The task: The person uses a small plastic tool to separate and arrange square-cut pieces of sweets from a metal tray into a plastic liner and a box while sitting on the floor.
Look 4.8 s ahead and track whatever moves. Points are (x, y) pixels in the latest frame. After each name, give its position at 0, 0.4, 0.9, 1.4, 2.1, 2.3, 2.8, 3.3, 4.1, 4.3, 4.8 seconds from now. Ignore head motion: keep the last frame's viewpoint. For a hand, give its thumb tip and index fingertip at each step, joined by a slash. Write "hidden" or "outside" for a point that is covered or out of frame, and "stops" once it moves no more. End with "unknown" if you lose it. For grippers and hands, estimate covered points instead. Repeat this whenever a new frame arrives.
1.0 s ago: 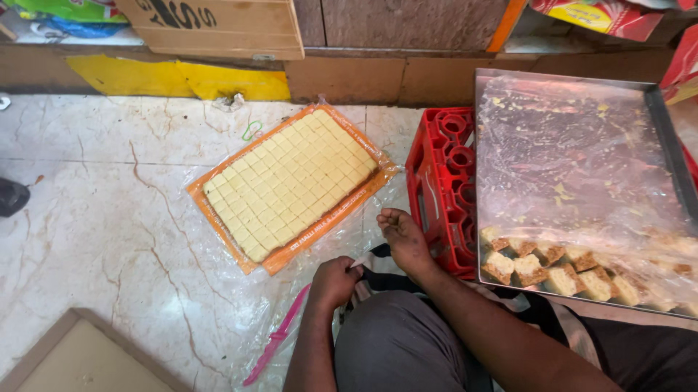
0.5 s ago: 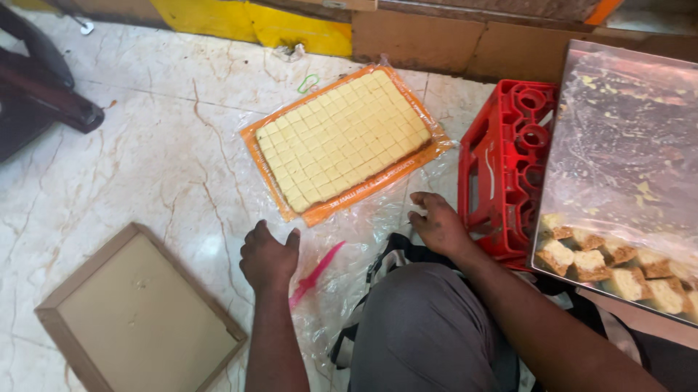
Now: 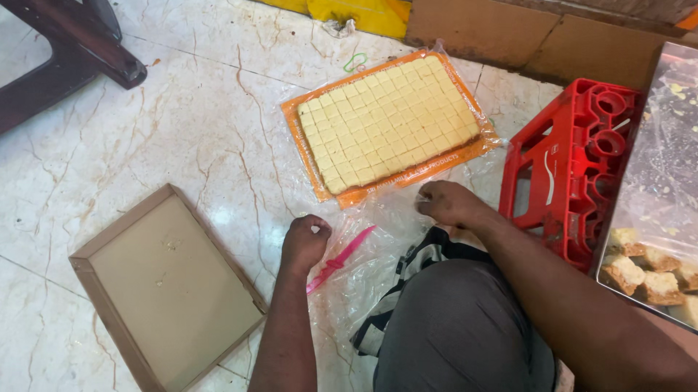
orange board with slab of square-cut yellow sweets: (388, 124) (388, 124) (388, 124) (388, 124) (388, 124) (388, 124) (382, 127) (380, 127) (390, 134) (389, 134) (387, 146)
clear plastic sheet: (369, 248) (315, 234) (313, 244) (162, 181) (159, 287) stops
left hand: (328, 230)/(321, 225) (292, 233)/(287, 216) (320, 276)/(303, 251) (218, 325)/(197, 307) (224, 290)/(208, 285) (294, 210)/(278, 205) (312, 185)/(317, 188) (312, 181)/(317, 183) (344, 207)/(346, 203) (342, 207)/(343, 201) (356, 228)/(346, 224)
right hand: (415, 208)/(420, 202) (340, 210)/(326, 204) (337, 183)/(328, 180) (165, 190)/(153, 190) (325, 225)/(330, 223) (367, 195)/(370, 194) (373, 199)/(372, 195) (370, 186)/(371, 184) (439, 154)/(441, 173) (471, 158)/(461, 185) (482, 155)/(462, 186)

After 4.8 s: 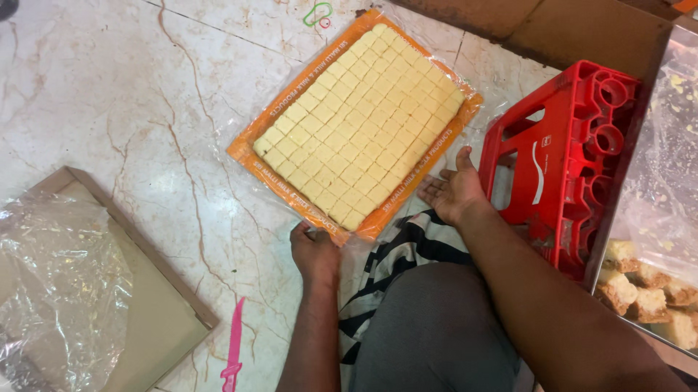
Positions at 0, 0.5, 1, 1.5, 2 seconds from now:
orange board with slab of square-cut yellow sweets: (359, 127) (350, 114) (358, 123) stops
pink plastic knife: (233, 354) (233, 354) (252, 369) (266, 347) (201, 298)
left hand: (323, 228)/(310, 222) (346, 228)/(330, 222) outside outside/(252, 391) (207, 334)/(203, 335)
right hand: (468, 145)/(439, 174) (440, 147)/(457, 141) (421, 176)/(435, 164) (437, 189)/(446, 177) (490, 201)/(493, 190)

